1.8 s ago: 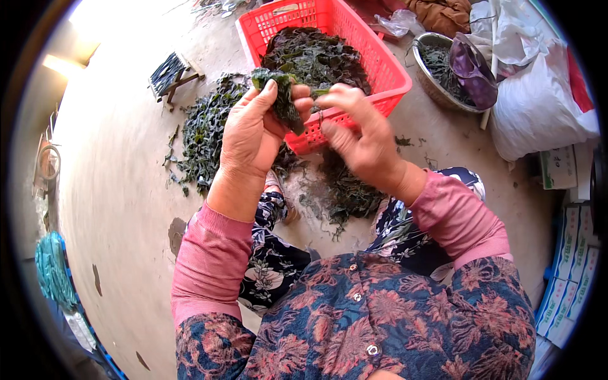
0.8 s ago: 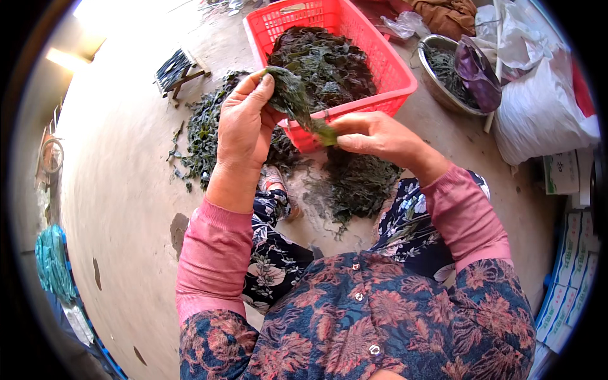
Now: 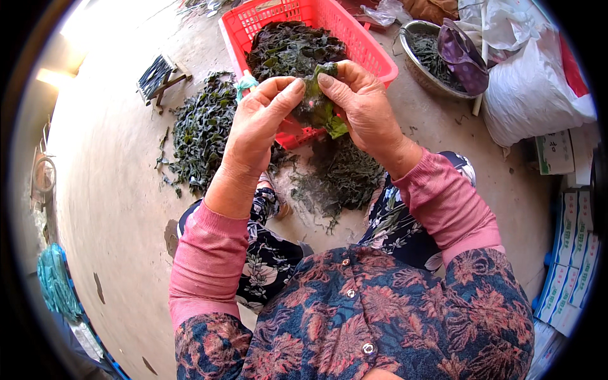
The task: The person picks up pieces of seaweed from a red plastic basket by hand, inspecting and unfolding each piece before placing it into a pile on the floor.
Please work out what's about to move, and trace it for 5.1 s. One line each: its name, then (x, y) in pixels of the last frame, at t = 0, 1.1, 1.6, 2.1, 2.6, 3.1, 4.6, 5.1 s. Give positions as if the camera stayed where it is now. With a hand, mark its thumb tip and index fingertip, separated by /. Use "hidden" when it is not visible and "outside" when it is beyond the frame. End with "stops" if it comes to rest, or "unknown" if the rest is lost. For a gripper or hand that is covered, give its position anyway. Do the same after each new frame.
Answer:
green seaweed strip: (316, 100) (362, 94) (375, 29) (366, 19) (351, 41) (347, 40) (330, 101) (325, 85)
left hand: (300, 89)/(305, 87) (331, 201)/(334, 197) (336, 182)/(345, 158) (346, 83)/(351, 77) (341, 122)/(347, 129) (339, 142)/(341, 136) (317, 90)/(326, 71) (300, 98)/(341, 119)
right hand: (321, 78)/(320, 79) (375, 39)/(374, 40) (397, 2)/(383, 8) unknown

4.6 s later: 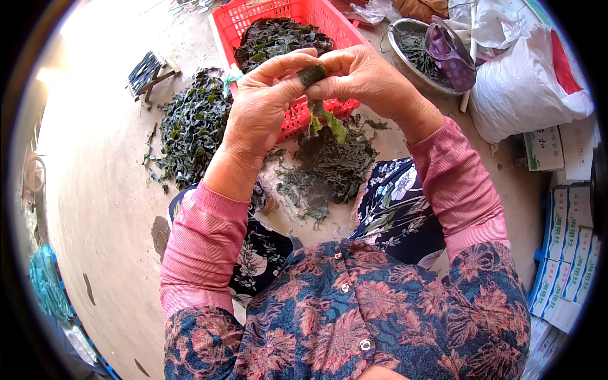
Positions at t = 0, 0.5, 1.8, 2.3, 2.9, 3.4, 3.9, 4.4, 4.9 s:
green seaweed strip: (315, 87) (310, 72) (309, 102) (299, 91) (292, 95) (300, 92) (301, 96) (277, 96) (252, 111)
left hand: (302, 76)/(311, 58) (285, 85)/(326, 107) (309, 100)/(308, 58) (278, 96)/(294, 45) (283, 89)/(290, 91) (302, 103)/(296, 76) (298, 101)/(296, 89) (244, 94)/(245, 95) (216, 115)/(213, 119)
right hand: (313, 91)/(302, 83) (310, 85)/(307, 79) (317, 84)/(308, 80) (308, 83)/(300, 90) (301, 93)/(304, 105) (308, 89)/(303, 98) (300, 91)/(302, 108) (310, 97)/(314, 95) (283, 108)/(280, 104)

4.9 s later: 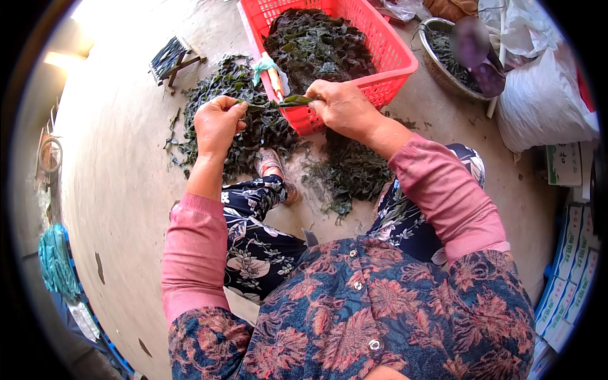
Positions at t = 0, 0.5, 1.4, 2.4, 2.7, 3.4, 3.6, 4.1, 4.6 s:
green seaweed strip: (283, 102) (309, 131) (345, 88) (332, 85) (314, 88) (336, 101) (305, 95) (306, 128) hidden
left hand: (246, 104)/(242, 108) (234, 130)/(234, 130) (326, 127)/(334, 114) (291, 89)/(290, 80) (276, 77)/(270, 67) (306, 90)/(302, 66) (274, 78)/(268, 57) (259, 118)/(261, 111) (337, 179)/(338, 153)
right hand: (316, 101)/(313, 97) (323, 129)/(320, 128) (366, 68)/(355, 61) (379, 64)/(368, 61) (355, 85)/(338, 78) (359, 81)/(350, 80) (341, 92)/(339, 96) (323, 124)/(325, 120) (374, 131)/(372, 126)

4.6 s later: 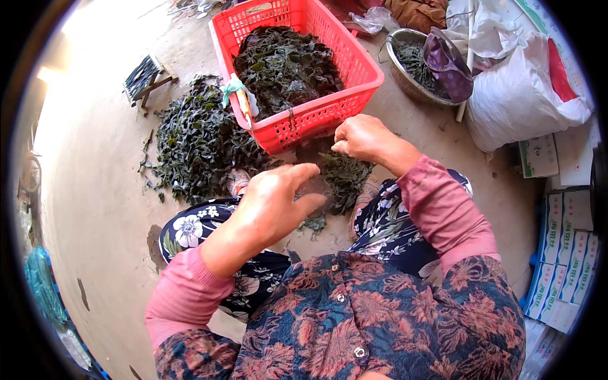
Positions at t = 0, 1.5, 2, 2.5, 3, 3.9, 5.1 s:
dark crumpled seaweed piece: hidden (307, 61) (291, 92) (289, 36) (282, 30) hidden hidden
left hand: (309, 199)/(308, 173) (267, 202)/(288, 165) (270, 219)/(290, 178) (273, 231)/(291, 181) (268, 239)/(284, 189) (262, 228)/(275, 177) (305, 104)/(297, 81)
right hand: (343, 147)/(341, 143) (313, 62)/(316, 62) (302, 98)/(311, 93) (299, 22)/(299, 26) (299, 16)/(295, 18) (307, 89)/(316, 89) unknown

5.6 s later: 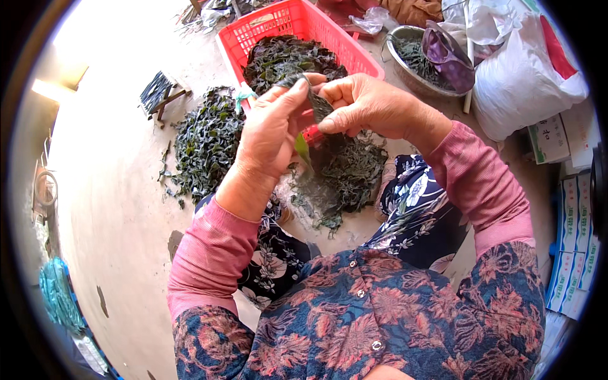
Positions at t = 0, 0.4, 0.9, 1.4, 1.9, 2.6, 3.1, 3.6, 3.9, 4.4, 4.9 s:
long green seaweed strip: (312, 106) (288, 84) (288, 101) (313, 118) (320, 134) (302, 127) (306, 142) (303, 145) (285, 133) (297, 145) (268, 132)
left hand: (297, 77)/(319, 78) (252, 61)/(276, 56) (231, 72)/(250, 71) (299, 95)/(305, 107) (323, 153)/(330, 132) (285, 112)/(288, 132) (300, 130)/(308, 136) (285, 132)/(288, 131) (233, 119)/(235, 120) (282, 146)/(287, 110) (253, 139)/(252, 134)
right hand: (321, 124)/(318, 119) (323, 115)/(323, 125) (347, 84)/(322, 79) (327, 98)/(319, 102) (317, 122)/(318, 122) (315, 132)/(324, 134) (324, 153)/(313, 153) (314, 141)/(317, 140) (327, 138)/(320, 132) (294, 136)/(285, 134) (283, 128)/(280, 125)

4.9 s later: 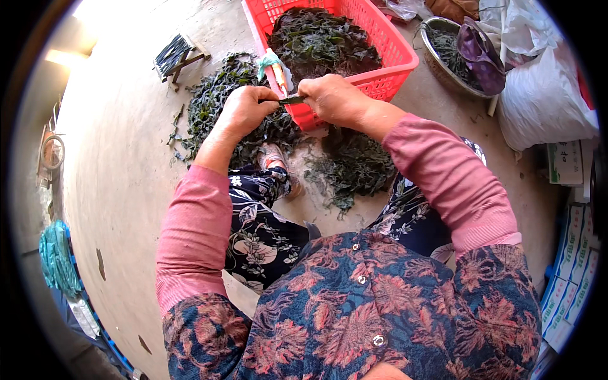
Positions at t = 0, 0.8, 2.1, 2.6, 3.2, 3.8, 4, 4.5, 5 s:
long green seaweed strip: (292, 100) (315, 70) (347, 96) (342, 91) (350, 102) (292, 94) (287, 101) (321, 110) (313, 93)
left hand: (274, 106)/(274, 100) (303, 69)/(331, 107) (345, 89)/(350, 85) (325, 84)/(319, 70) (338, 94)/(339, 81) (249, 89)/(247, 94) (249, 101)/(240, 103) (256, 88)/(249, 92) (293, 54)/(310, 53)
right hand: (309, 98)/(306, 95) (318, 63)/(312, 57) (352, 75)/(346, 79) (350, 76)/(347, 87) (338, 93)/(341, 105) (323, 93)/(330, 91) (315, 102)/(315, 98) (315, 83)/(316, 84) (355, 119)/(341, 114)

